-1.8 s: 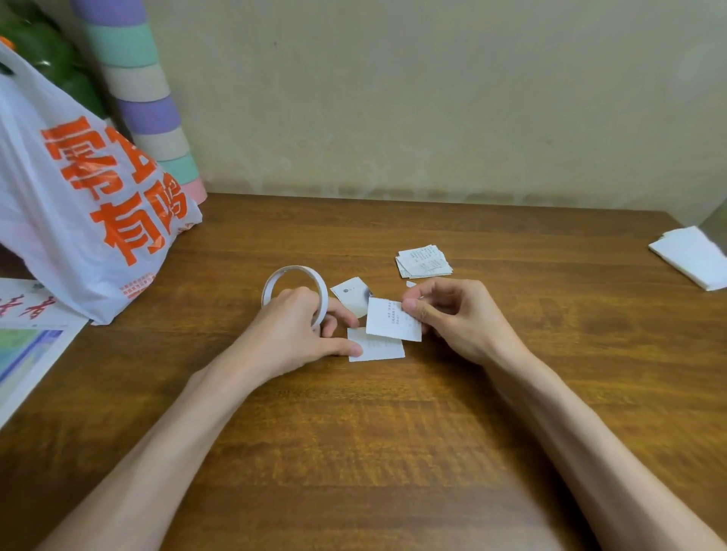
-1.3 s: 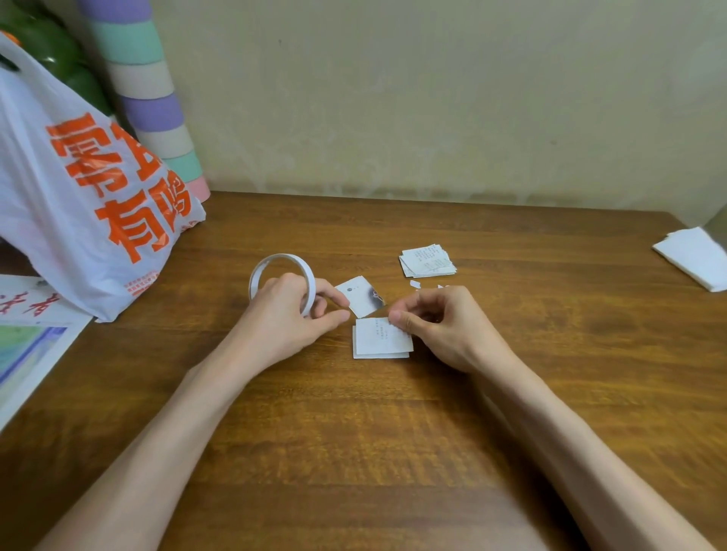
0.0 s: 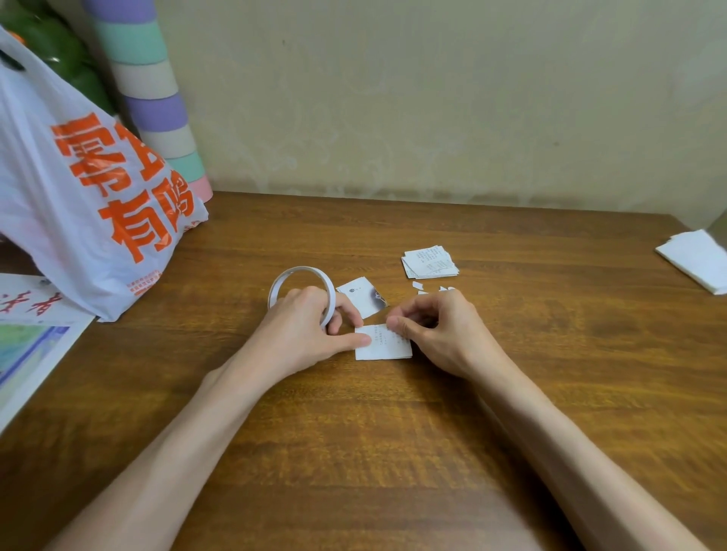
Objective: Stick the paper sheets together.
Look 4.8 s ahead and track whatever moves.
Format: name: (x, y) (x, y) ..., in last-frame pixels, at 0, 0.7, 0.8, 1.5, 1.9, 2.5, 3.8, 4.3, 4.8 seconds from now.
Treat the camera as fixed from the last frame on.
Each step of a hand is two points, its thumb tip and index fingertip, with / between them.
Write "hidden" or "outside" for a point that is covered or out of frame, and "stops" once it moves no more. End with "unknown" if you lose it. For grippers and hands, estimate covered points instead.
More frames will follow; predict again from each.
white tape roll: (302, 295) (302, 296) (301, 296) (301, 296) (301, 297) (308, 295) (320, 292) (315, 289) (320, 291)
small printed paper sheet: (383, 342) (382, 343) (382, 343) (380, 341) (380, 341) (382, 322) (390, 299) (386, 299) (383, 300)
left hand: (370, 335)/(358, 324) (370, 334)/(361, 319) (369, 334)/(362, 318) (369, 334)/(362, 321) (369, 335)/(362, 320) (373, 317)/(365, 318) (374, 291)/(380, 296) (376, 288)/(374, 296) (379, 295)/(375, 306)
right hand: (390, 318)/(389, 326) (373, 333)/(385, 313) (386, 330)/(390, 309) (374, 331)/(385, 313) (387, 341)/(386, 316) (396, 310)/(398, 301) (400, 293)/(401, 299) (392, 299)/(389, 301) (405, 289)/(393, 295)

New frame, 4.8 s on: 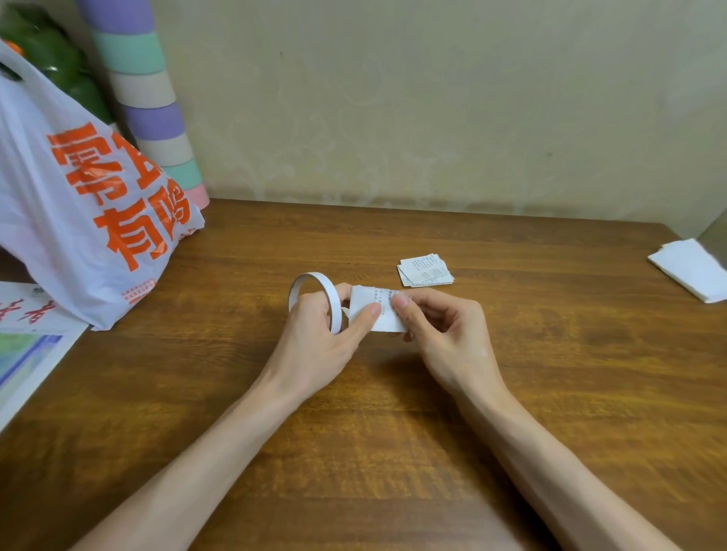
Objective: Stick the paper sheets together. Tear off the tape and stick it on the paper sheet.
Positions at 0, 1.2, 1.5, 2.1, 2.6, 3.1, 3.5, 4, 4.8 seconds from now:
white tape roll: (316, 300) (344, 278) (343, 278) (360, 271) (363, 280) (355, 287) (351, 287) (347, 295) (357, 325)
small printed paper sheet: (378, 309) (417, 267) (425, 260) (426, 266) stops
left hand: (374, 304)/(370, 315) (364, 290)/(385, 314) (362, 285)/(380, 296) (371, 297)/(389, 297) (370, 290)/(383, 309) (362, 298)/(376, 310) (361, 300)/(375, 310) (362, 306)/(362, 327) (390, 324)/(390, 361)
right hand: (400, 298)/(389, 305) (447, 268)/(444, 262) (450, 250)/(447, 253) (379, 283)/(379, 255) (395, 293)/(387, 280) (383, 306)/(380, 298) (378, 306)/(392, 264) (373, 311)/(374, 309) (384, 296)/(378, 278)

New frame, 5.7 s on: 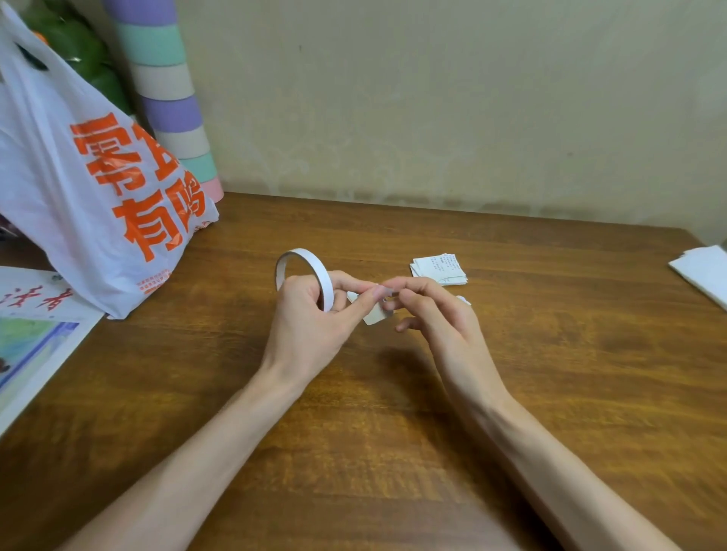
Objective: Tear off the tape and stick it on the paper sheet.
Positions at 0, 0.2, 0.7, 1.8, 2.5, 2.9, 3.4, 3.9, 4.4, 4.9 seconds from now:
white tape roll: (306, 278) (297, 275) (311, 283) (325, 287) (328, 289) (325, 287) (329, 289) (318, 285) stops
small piece of tape: (384, 291) (375, 284) (387, 287) (397, 294) (400, 289) (397, 291) (400, 292) (389, 297) stops
left hand: (379, 286)/(376, 289) (370, 281)/(366, 288) (379, 286)/(379, 292) (370, 303)/(391, 294) (370, 302)/(396, 291) (368, 300)/(392, 292) (372, 304)/(391, 298) (380, 302)/(380, 297) (380, 302)/(380, 298) (381, 302)/(381, 305)
right hand: (408, 293)/(382, 291) (388, 304)/(371, 282) (400, 293)/(407, 293) (395, 302)/(402, 294) (400, 302)/(405, 297) (405, 304)/(403, 299) (408, 305)/(405, 301) (403, 305)/(401, 303) (400, 305)/(401, 306) (405, 303)/(407, 302)

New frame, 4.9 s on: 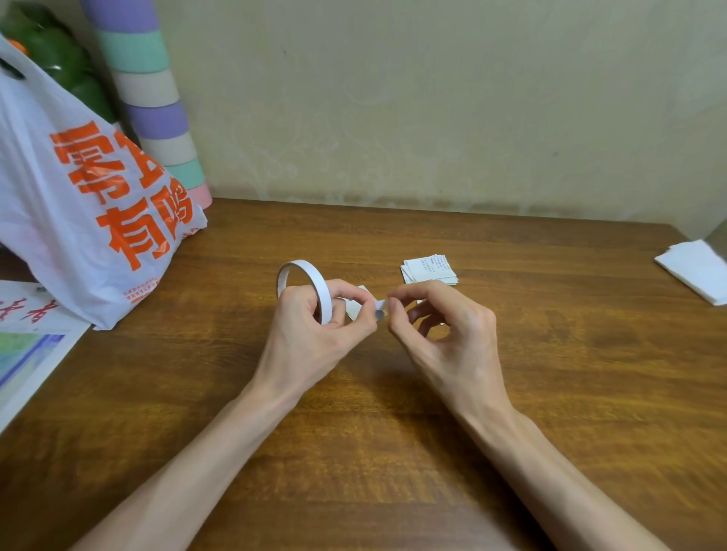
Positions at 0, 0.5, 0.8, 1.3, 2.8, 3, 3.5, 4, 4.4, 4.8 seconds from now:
white tape roll: (306, 291) (306, 291) (307, 292) (315, 295) (321, 300) (321, 300) (318, 298) (301, 289) (305, 291) (311, 292)
small piece of tape: (381, 304) (378, 300) (378, 301) (390, 297) (397, 287) (397, 287) (396, 286) (376, 301) (377, 297) (382, 297)
left hand: (371, 305)/(371, 309) (370, 303)/(372, 306) (368, 305)/(375, 303) (361, 312)/(383, 307) (367, 311)/(393, 289) (369, 312)/(396, 287) (381, 304)/(397, 292) (368, 302)/(369, 308) (373, 303)/(371, 305) (367, 307)/(373, 299)

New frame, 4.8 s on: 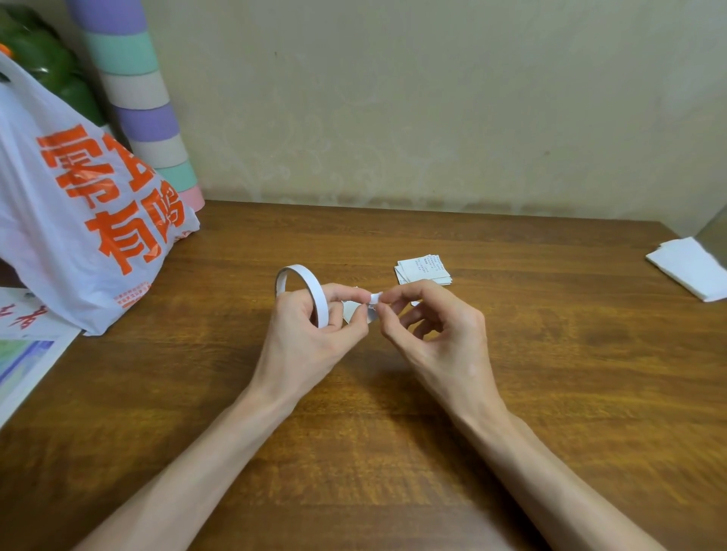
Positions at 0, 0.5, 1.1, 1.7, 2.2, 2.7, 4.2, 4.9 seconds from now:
white tape roll: (303, 294) (313, 297) (315, 297) stops
left hand: (360, 308)/(366, 300) (351, 313)/(377, 309) (356, 314)/(381, 301) (356, 319)/(382, 308) stops

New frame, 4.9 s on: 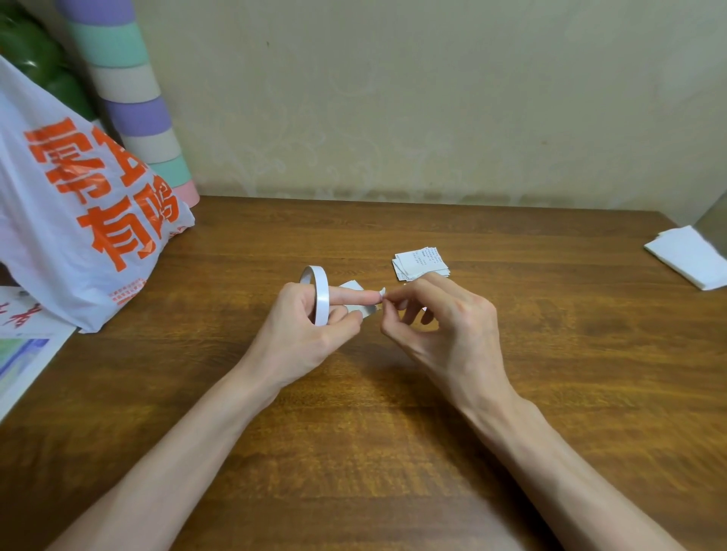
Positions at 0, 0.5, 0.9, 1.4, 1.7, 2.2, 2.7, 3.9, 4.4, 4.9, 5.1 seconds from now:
white tape roll: (316, 293) (306, 288) (301, 286) (310, 292) (310, 293) (310, 292) (311, 293) (311, 292) (316, 296) (306, 290) (305, 291)
left hand: (354, 311)/(381, 302) (369, 294)/(373, 296) (362, 296)/(370, 292) (359, 306)/(385, 296) (354, 308)/(382, 295) (353, 307)/(379, 298) (354, 308)/(383, 298) (354, 307)/(381, 295) (357, 313)/(388, 297) (350, 304)/(374, 308) (348, 306)/(370, 309)
right hand: (392, 301)/(392, 305) (388, 300)/(391, 302) (383, 305)/(385, 306) (389, 303)/(388, 298) (389, 303)/(388, 301) (388, 305)/(387, 300) (390, 304)/(390, 302) (388, 305)/(387, 295) (391, 307)/(397, 309) (386, 311)/(390, 314) (384, 316)/(386, 318)

